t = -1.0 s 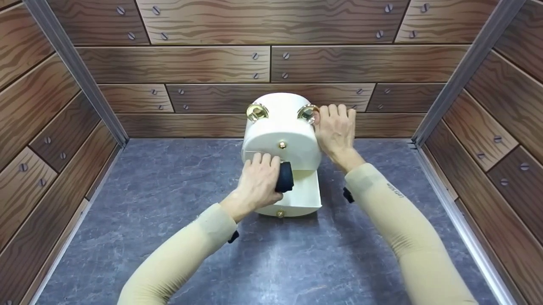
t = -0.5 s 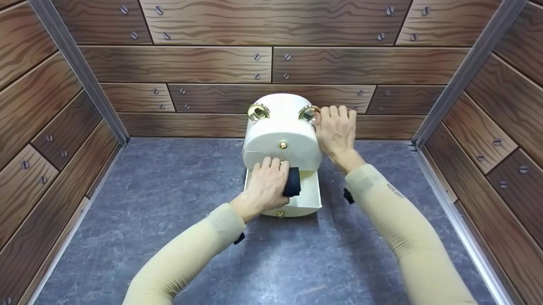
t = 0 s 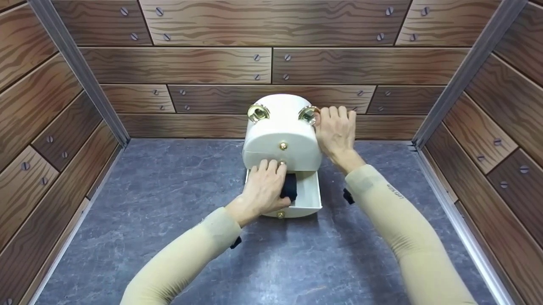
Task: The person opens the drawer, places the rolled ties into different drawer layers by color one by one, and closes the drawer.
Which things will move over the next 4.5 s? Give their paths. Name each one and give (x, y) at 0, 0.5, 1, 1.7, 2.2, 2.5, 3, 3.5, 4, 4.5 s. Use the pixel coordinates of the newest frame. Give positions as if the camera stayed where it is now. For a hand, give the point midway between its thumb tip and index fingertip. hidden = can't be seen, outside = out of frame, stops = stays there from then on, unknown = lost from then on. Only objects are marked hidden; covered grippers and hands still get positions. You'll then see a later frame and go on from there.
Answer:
left hand: (293, 187) (297, 190) (301, 193) (305, 201) (307, 208) (310, 211) (307, 219) (301, 220) (298, 218) (300, 215)

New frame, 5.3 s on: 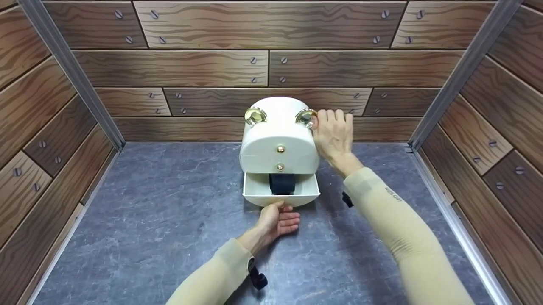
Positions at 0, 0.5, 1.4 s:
white curved drawer with gold knob: (281, 191) (280, 186) (279, 180)
left hand: (296, 208) (294, 202) (294, 192)

